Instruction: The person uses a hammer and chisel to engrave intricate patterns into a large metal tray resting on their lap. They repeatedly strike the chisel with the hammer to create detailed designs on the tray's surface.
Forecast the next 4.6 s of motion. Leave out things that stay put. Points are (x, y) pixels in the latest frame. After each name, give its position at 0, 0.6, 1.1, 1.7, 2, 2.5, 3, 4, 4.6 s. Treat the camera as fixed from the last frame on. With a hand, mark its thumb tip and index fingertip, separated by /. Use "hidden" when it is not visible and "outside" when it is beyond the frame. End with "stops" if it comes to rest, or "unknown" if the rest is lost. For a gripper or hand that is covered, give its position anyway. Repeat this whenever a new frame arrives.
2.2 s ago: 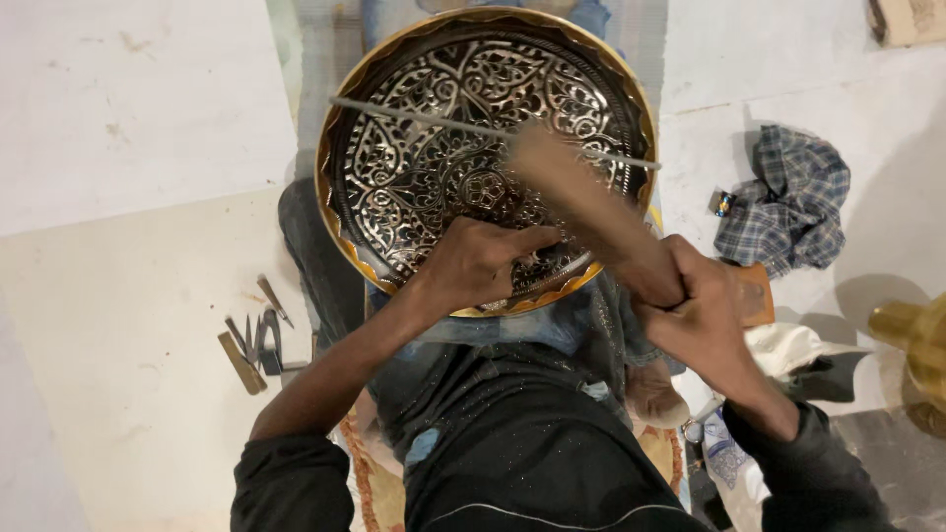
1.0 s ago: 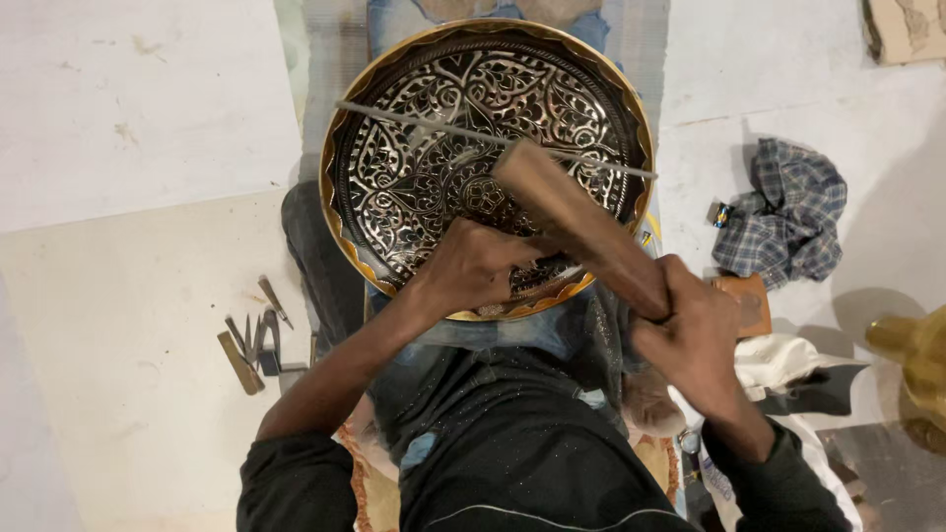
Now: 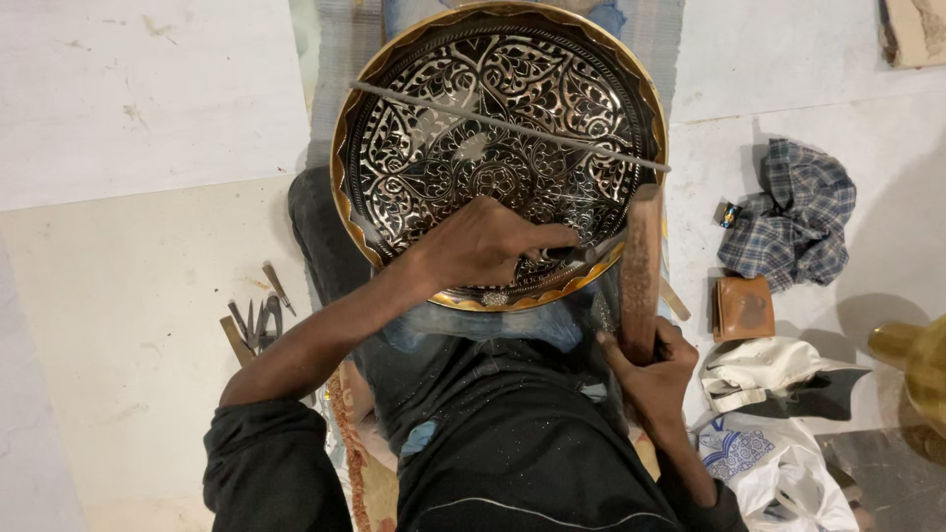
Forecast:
wooden mallet stick: (641, 273) (706, 306) (663, 305) (643, 297) (671, 302) (718, 324) (679, 333) (785, 343) (641, 306)
left hand: (516, 245)/(577, 240) (534, 253)/(577, 242) (512, 244)/(579, 242) (513, 245)/(579, 242) (516, 241)/(580, 246) (524, 246)/(580, 245) (520, 239)/(585, 247) (508, 244)/(578, 248) (513, 237)/(577, 250)
right hand: (604, 337)/(621, 328) (672, 319)/(677, 317) (651, 329)/(660, 313) (649, 345)/(665, 320) (652, 331)/(660, 308) (649, 323)/(660, 325) (640, 338)/(641, 336) (661, 321)/(681, 326) (639, 345)/(654, 325)

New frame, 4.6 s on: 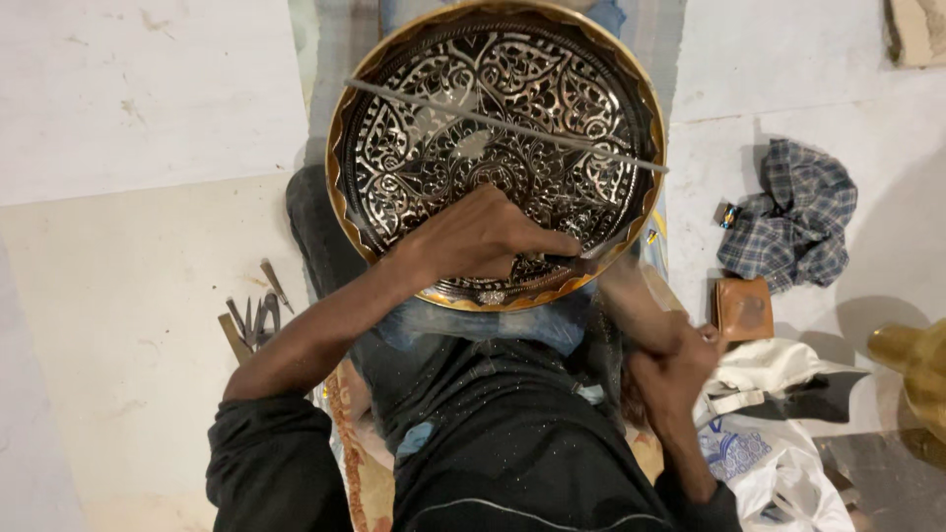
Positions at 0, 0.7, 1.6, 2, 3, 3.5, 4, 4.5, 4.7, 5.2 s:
wooden mallet stick: (640, 307) (788, 382) (710, 323) (704, 320) (770, 395) (737, 353) (666, 310) (773, 307) (667, 285) (638, 281)
small metal chisel: (568, 262) (568, 265) (572, 265) (572, 265) (577, 266) (578, 265) (559, 230) (583, 260) stops
left hand: (512, 238)/(576, 251) (517, 247)/(577, 254) (519, 236)/(584, 252) (522, 236)/(587, 250) (521, 238)/(584, 250) (526, 232)/(591, 249) (537, 240)/(588, 222) (525, 233)/(594, 246) stops
right hand: (638, 346)/(653, 326) (668, 325)/(688, 335) (649, 309)/(664, 334) (643, 320)/(652, 319) (665, 311)/(684, 322) (658, 306)/(673, 311) (579, 329)/(597, 319) (631, 330)/(654, 328) (640, 334)/(666, 324) (626, 341)/(653, 321)

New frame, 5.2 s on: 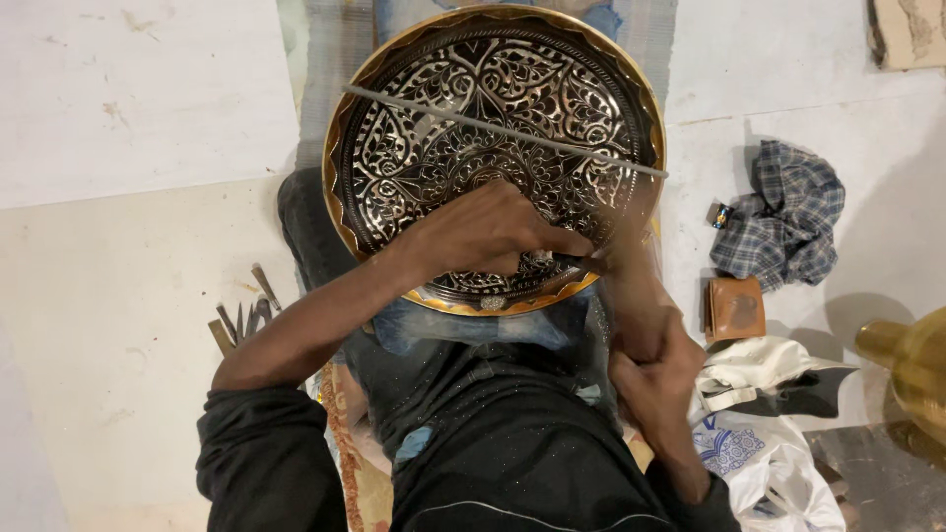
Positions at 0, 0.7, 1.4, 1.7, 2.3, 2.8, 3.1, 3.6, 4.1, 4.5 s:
wooden mallet stick: (633, 281) (678, 283) (780, 359) (689, 330) (755, 326) (645, 274) (728, 220) (521, 187) (485, 210) (486, 215)
small metal chisel: (575, 262) (586, 269) (590, 270) (590, 271) (590, 270) (525, 206) (504, 220) (502, 235) hidden hidden
left hand: (521, 238)/(587, 249) (552, 249)/(603, 260) (555, 242)/(607, 263) (557, 234)/(611, 259) (550, 241)/(612, 259) (518, 225)/(537, 191) (487, 230)/(500, 207) (475, 244)/(501, 213) (467, 252)/(488, 229) (469, 251)/(492, 231)
right hand: (621, 340)/(648, 321) (596, 331)/(616, 324) (637, 315)/(648, 326) (621, 306)/(653, 309) (638, 305)/(649, 318) (579, 315)/(600, 292) (607, 310)/(649, 287) (617, 294)/(613, 234) (633, 285)/(635, 243) (632, 287)/(630, 247)

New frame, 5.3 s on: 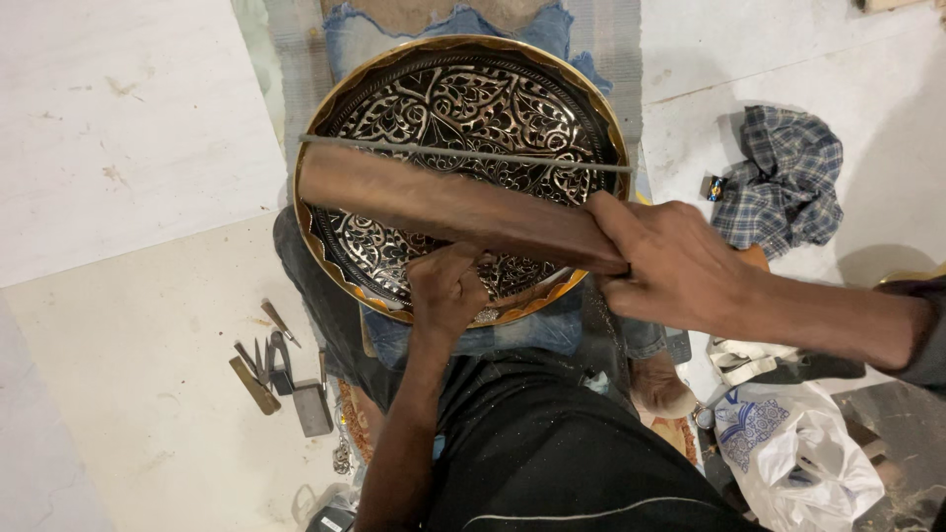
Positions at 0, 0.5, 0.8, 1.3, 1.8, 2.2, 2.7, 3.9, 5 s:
wooden mallet stick: (466, 210) (479, 212) (480, 226) (473, 212) (463, 214) (471, 218) (457, 243) (503, 153) (487, 216)
small metal chisel: hidden (482, 251) hidden hidden hidden hidden hidden (502, 242) hidden
left hand: (464, 256)/(485, 233) (463, 250)/(483, 238) (463, 271)/(480, 255) (467, 277)/(474, 269) (464, 271)/(475, 262) (464, 256)/(485, 238) (466, 262)/(478, 249) (463, 262)/(488, 222) (463, 263)/(492, 236)
right hand: (621, 275)/(607, 229) (632, 279)/(619, 232) (617, 284)/(594, 241) (615, 287)/(611, 229) (609, 282)/(606, 227) (613, 278)/(584, 234) (622, 271)/(604, 227) (612, 275)/(608, 225) (623, 296)/(628, 250)

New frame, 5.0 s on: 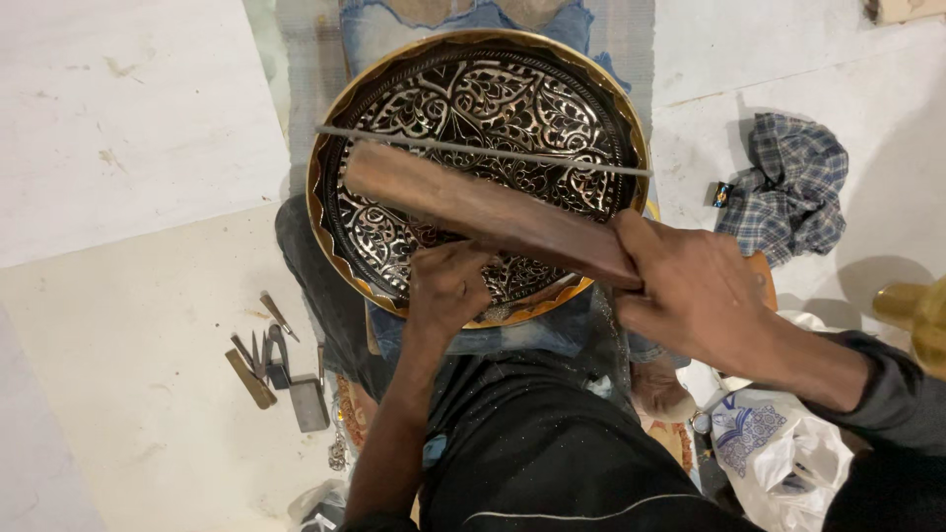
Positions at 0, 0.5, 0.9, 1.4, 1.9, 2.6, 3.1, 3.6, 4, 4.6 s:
wooden mallet stick: (495, 216) (535, 224) (553, 227) (623, 252) (652, 320) (652, 341) (646, 312) (772, 160) (810, 82) (703, 192)
small metal chisel: hidden hidden hidden (478, 260) (334, 266) (354, 272) (317, 267) (258, 236) (268, 185) (474, 234)
left hand: (468, 262)/(498, 235) (477, 273)/(501, 250) (487, 268)/(511, 243) (450, 266)/(478, 260) (353, 266)/(335, 247) (366, 268)/(349, 247) (333, 264)/(301, 252) (296, 237)/(271, 218) (287, 174)/(273, 152) (475, 245)/(480, 218)
right hand: (628, 301)/(636, 254) (631, 308)/(641, 262) (637, 313)/(643, 266) (626, 322)/(652, 297) (625, 344)/(636, 317) (634, 328)/(616, 323) (616, 320)/(618, 319) (635, 220)/(654, 216) (632, 173)/(659, 171) (605, 269)/(619, 270)

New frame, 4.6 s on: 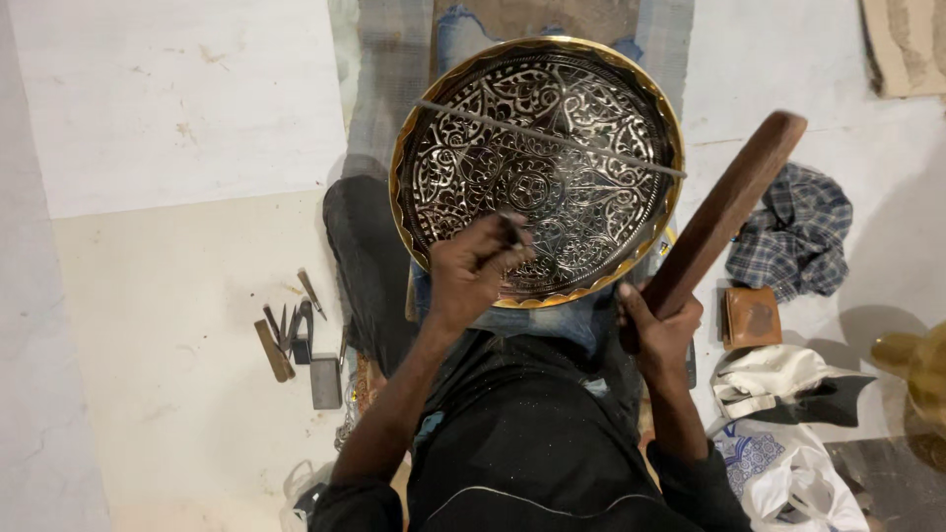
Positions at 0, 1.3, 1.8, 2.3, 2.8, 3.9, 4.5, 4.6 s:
wooden mallet stick: (720, 222) (507, 206) (504, 226) (501, 222) (539, 201) (503, 216) (504, 215) (545, 154)
small metal chisel: (510, 232) (511, 256) (508, 269) (506, 269) (514, 264) (511, 267) (518, 268) (524, 264)
left hand: (509, 243)/(518, 217) (489, 279)/(508, 253) (492, 290)/(510, 259) (488, 278)/(510, 254) (489, 276)/(519, 248) (491, 285)/(513, 257) stops
right hand: (622, 284)/(635, 287) (608, 282)/(597, 248) (612, 298)/(613, 261) (607, 304)/(604, 262) (587, 308)/(585, 270) (610, 300)/(607, 261) (619, 294)/(610, 256) (606, 281)/(611, 245)

